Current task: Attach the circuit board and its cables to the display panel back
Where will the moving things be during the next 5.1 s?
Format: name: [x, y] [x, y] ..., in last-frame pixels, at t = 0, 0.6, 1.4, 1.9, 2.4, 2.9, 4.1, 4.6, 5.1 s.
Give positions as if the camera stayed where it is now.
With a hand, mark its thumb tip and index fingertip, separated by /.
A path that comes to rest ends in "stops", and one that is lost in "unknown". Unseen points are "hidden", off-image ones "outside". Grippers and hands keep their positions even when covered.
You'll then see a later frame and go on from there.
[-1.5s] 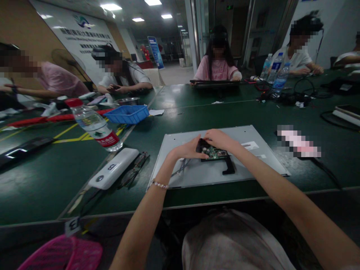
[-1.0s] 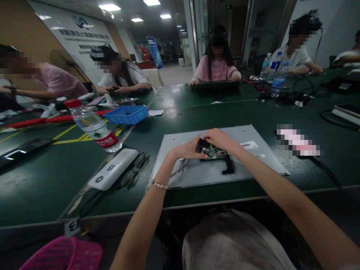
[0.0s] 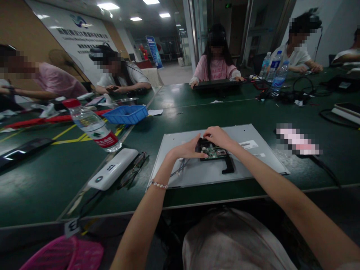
white flat ribbon cable: [248, 145] [248, 145] [238, 147] [231, 149] [231, 149] [231, 150] [232, 150] [237, 149] [237, 147]
left hand: [208, 157]/[207, 136] [208, 157]/[207, 136] [207, 157]/[203, 134] [216, 156]/[220, 138] [223, 161]/[231, 153] [223, 160]/[229, 154] [223, 160]/[230, 155] [205, 139]/[207, 136] [202, 136]/[205, 137]
right hand: [207, 137]/[204, 138] [206, 140]/[204, 142] [212, 136]/[208, 136] [233, 151]/[229, 149] [232, 152]/[229, 151] [232, 153]/[229, 151] [233, 154]/[229, 152] [237, 148]/[235, 147] [239, 143]/[237, 145]

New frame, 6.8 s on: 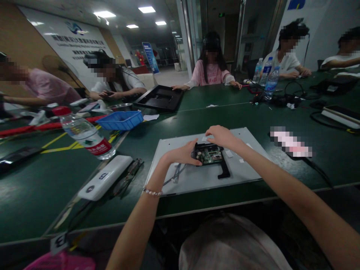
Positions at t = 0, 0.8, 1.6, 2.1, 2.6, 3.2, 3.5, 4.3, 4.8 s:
right hand: [208, 139]/[207, 137] [204, 140]/[203, 142] [203, 140]/[203, 142] [202, 144]/[200, 146] [202, 142]/[202, 145] [201, 142]/[199, 145] stops

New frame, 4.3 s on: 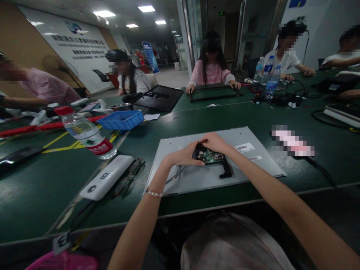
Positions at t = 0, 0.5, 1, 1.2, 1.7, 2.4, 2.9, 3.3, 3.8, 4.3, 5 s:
white flat ribbon cable: [244, 149] [244, 149] [244, 149] [244, 149] [244, 149] [233, 150] [229, 149] [229, 145] [229, 144] [230, 147] [234, 151]
left hand: [204, 165]/[204, 142] [204, 165]/[204, 142] [204, 165]/[203, 141] [204, 165]/[204, 140] [203, 166]/[200, 139] [208, 154]/[207, 134] [216, 151]/[219, 141] [225, 149]/[226, 150] [222, 150]/[224, 153] [222, 147]/[224, 151] [220, 149]/[223, 148]
right hand: [204, 144]/[199, 145] [203, 143]/[200, 145] [204, 144]/[200, 146] [204, 144]/[199, 144] [226, 140]/[221, 141] [232, 152]/[228, 152] [229, 150]/[223, 145] [229, 149]/[224, 134] [230, 149]/[225, 142] [228, 151]/[226, 149] [234, 155]/[230, 156]

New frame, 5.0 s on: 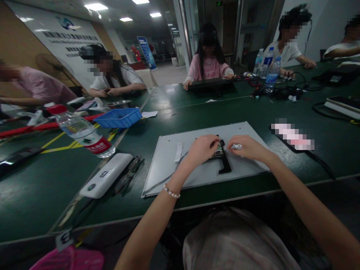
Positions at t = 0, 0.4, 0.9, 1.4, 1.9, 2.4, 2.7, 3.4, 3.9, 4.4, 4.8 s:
white flat ribbon cable: [232, 147] [232, 149] [230, 150] [231, 150] [230, 151] [229, 150] [229, 150] [229, 150] [244, 143] stops
left hand: [218, 145]/[222, 144] [221, 162]/[227, 155] [217, 160]/[229, 158] [218, 160]/[226, 158] [218, 159]/[228, 154] [211, 147]/[220, 133] [199, 138]/[202, 135] [199, 138]/[201, 137] [199, 129]/[201, 129] [202, 133]/[204, 134] [201, 133]/[202, 132]
right hand: [233, 150]/[229, 152] [231, 152]/[228, 153] [232, 154]/[228, 155] [233, 152]/[228, 155] [234, 150]/[230, 153] [234, 147]/[231, 149] [234, 146]/[230, 149] [234, 146]/[230, 149] [232, 143]/[226, 142] [208, 136]/[203, 137] [205, 134]/[202, 136]

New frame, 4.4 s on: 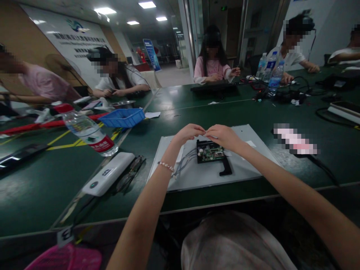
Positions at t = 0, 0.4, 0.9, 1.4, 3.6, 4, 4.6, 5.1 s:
left hand: [204, 135]/[206, 135] [203, 135]/[204, 134] [203, 165]/[204, 141] unknown
right hand: [209, 137]/[205, 139] [207, 136]/[204, 137] [203, 140]/[200, 141] [203, 140]/[200, 141] [207, 141]/[200, 145] [206, 140]/[200, 143] [212, 135]/[203, 134] [231, 152]/[227, 149]

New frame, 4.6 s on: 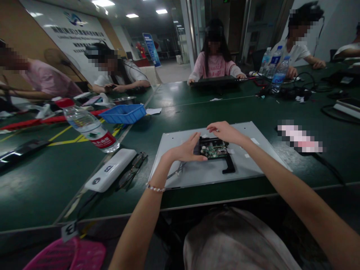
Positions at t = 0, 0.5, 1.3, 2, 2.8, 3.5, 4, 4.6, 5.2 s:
white flat ribbon cable: [234, 149] [233, 146] [240, 144] [241, 143] [241, 143] [241, 143] [240, 144] [241, 144] hidden
left hand: [205, 161]/[202, 133] [220, 160]/[225, 141] [218, 149]/[222, 141] [204, 136]/[205, 137] [204, 135]/[206, 135] [203, 129]/[204, 126] [207, 160]/[206, 133] [205, 162]/[204, 133] [204, 163]/[203, 137]
right hand: [215, 132]/[206, 131] [234, 149]/[229, 146] [241, 139]/[241, 139] [242, 138]/[240, 140] [242, 138]/[240, 141] [242, 137]/[239, 138] [240, 145]/[235, 141] [236, 136]/[232, 135] [207, 134]/[207, 134]

